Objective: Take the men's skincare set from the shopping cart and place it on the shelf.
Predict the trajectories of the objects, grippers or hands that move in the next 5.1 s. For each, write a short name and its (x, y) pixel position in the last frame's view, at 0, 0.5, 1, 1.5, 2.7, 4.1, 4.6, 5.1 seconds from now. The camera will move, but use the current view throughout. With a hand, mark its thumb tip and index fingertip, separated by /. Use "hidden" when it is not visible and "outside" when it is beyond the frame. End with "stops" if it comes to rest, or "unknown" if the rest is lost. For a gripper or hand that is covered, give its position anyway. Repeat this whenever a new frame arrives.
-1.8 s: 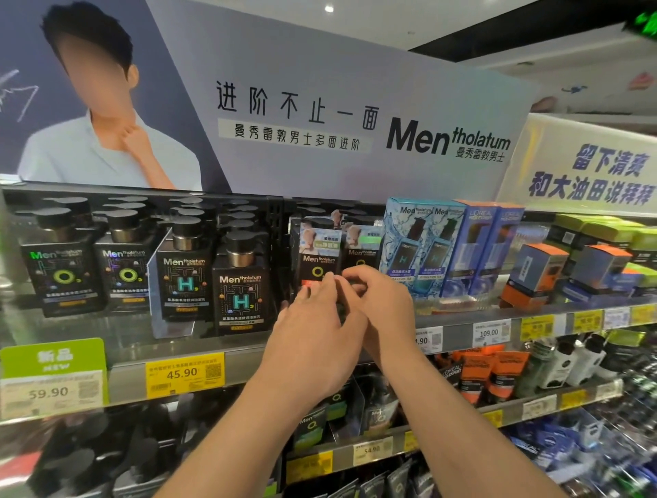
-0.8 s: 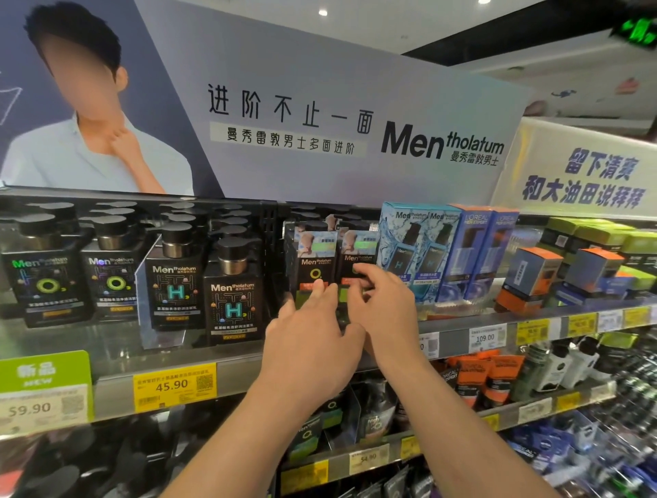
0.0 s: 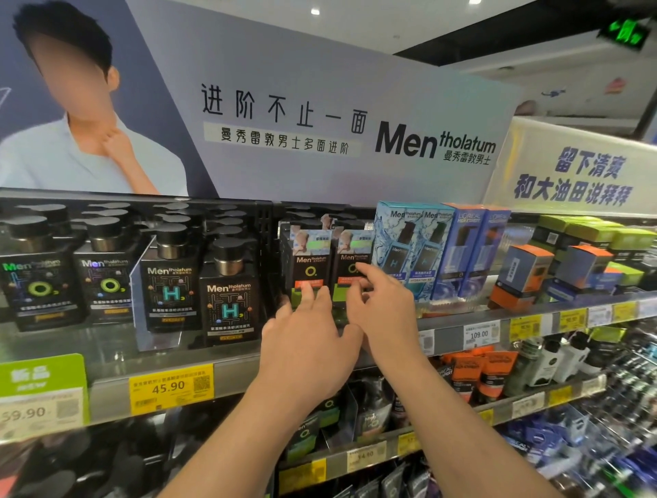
left hand: (351, 317)/(324, 279) (368, 313)/(337, 262) (467, 405)/(443, 314) outside outside outside outside outside
right hand: (356, 280)/(357, 259) (374, 283)/(368, 267) (490, 371)/(485, 347) outside outside outside outside outside

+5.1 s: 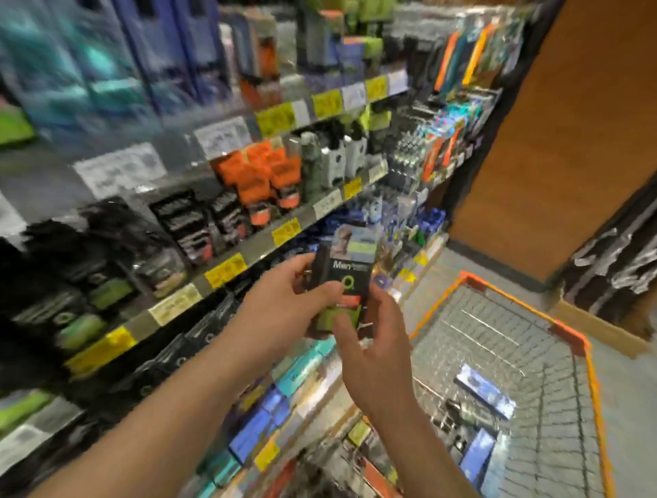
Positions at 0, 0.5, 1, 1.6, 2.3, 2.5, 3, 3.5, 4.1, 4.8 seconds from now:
black and green Mentholatum box: (344, 282) (111, 235) outside outside outside outside outside outside outside hidden
left hand: (339, 288)/(341, 270) (74, 250)/(74, 219) outside outside outside outside outside outside (90, 204)/(135, 198) (489, 334)/(495, 342)
right hand: (340, 312)/(356, 280) (108, 257)/(129, 210) outside outside outside outside outside outside (187, 205)/(209, 175) (550, 377)/(572, 363)

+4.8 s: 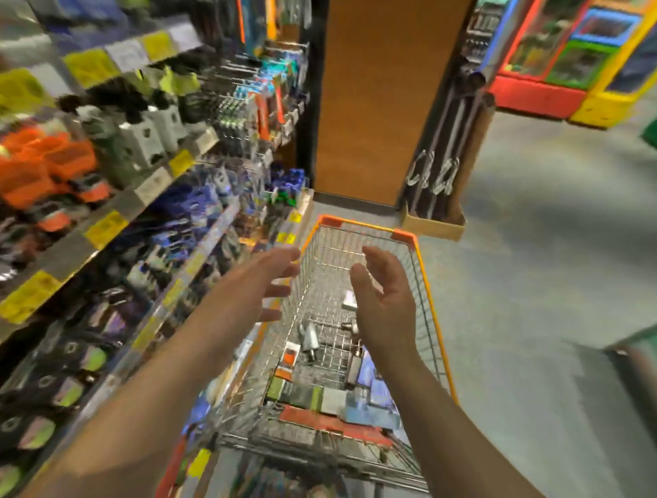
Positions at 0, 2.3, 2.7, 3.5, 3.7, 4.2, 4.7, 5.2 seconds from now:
black pump bottle with green O: (310, 339) (323, 342) (329, 333) (253, 297) (203, 287) (27, 283) outside outside
left hand: (288, 246)/(303, 252) (311, 342)/(306, 340) (308, 333)/(319, 309) (245, 315)/(255, 268) (197, 313)/(207, 261) (37, 304)/(20, 256) outside unknown
right hand: (353, 264)/(361, 248) (317, 345)/(325, 345) (326, 322)/(336, 316) (253, 275)/(234, 292) (225, 260)/(191, 291) (106, 272)/(55, 309) (12, 318)/outside outside

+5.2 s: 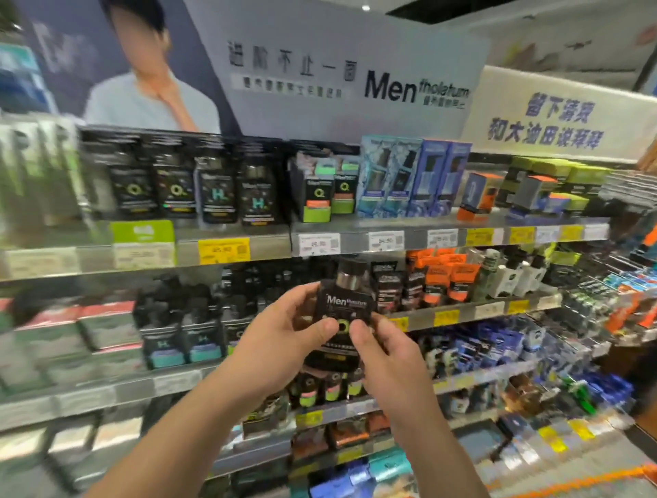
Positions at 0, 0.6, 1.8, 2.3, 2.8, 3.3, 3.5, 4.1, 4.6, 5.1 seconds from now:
black pump bottle with green O: (340, 320) (206, 255) (167, 197) (174, 197) (184, 197) (180, 195) (180, 195) (180, 195) (180, 195) hidden
left hand: (336, 321)/(338, 286) (174, 260)/(175, 221) (146, 191)/(139, 170) (141, 189)/(138, 184) (150, 191)/(152, 191) (144, 186)/(144, 184) (132, 179)/(128, 168) (110, 199)/(117, 172) (230, 282)/(257, 252) (454, 452)/(470, 416)
right hand: (355, 317)/(346, 313) (203, 254)/(201, 252) (165, 186)/(170, 163) (181, 202)/(181, 200) (189, 199)/(189, 208) (181, 196)/(179, 203) (172, 195)/(170, 201) (209, 237)/(195, 238) (311, 306)/(308, 306) (496, 471)/(490, 455)

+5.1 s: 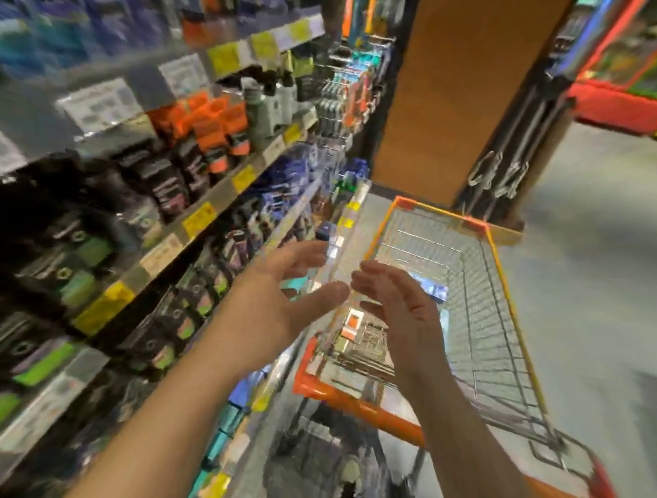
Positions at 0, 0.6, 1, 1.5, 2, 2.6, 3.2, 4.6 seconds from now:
black pump bottle with teal H: hidden (416, 336) (416, 336) (416, 336) (414, 334) (397, 321) (424, 243) outside
left hand: (348, 291)/(334, 249) (441, 263)/(422, 254) (447, 281)/(426, 276) (429, 307)/(412, 300) (406, 311)/(399, 314) (393, 307)/(398, 307) (419, 246)/(424, 243) outside
right hand: (374, 274)/(360, 266) (475, 280)/(468, 269) (459, 296)/(453, 291) (417, 334)/(421, 337) (407, 345)/(421, 345) (398, 323)/(401, 330) (420, 264)/(435, 244) outside

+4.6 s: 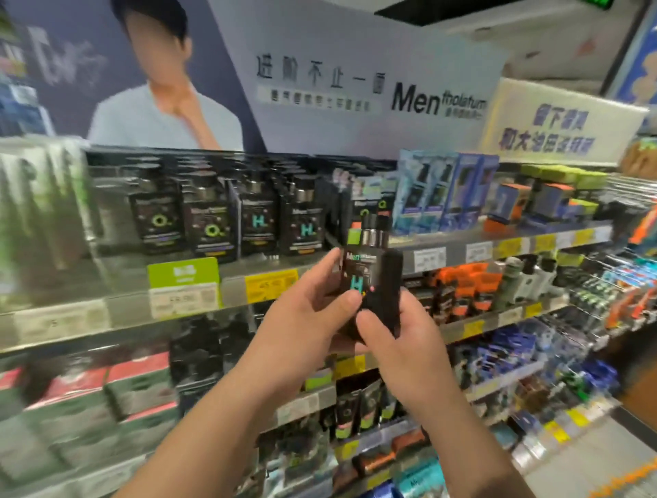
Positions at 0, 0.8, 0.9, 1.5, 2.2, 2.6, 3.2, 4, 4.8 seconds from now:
black pump bottle with teal H: (370, 282) (272, 208) (267, 199) (263, 190) (262, 211) (265, 217) (269, 219) (263, 217) (254, 222)
left hand: (356, 293)/(347, 243) (258, 232)/(254, 192) (260, 220)/(252, 179) (230, 202)/(241, 172) (243, 206)/(241, 173) (259, 217)/(247, 180) (272, 231)/(248, 184) (259, 227)/(232, 176) (321, 301)/(307, 250)
right hand: (356, 313)/(355, 295) (261, 207)/(268, 168) (259, 196)/(259, 139) (259, 184)/(250, 137) (257, 215)/(246, 166) (278, 191)/(284, 159) (302, 227)/(317, 187) (311, 230)/(331, 195) (355, 296)/(360, 281)

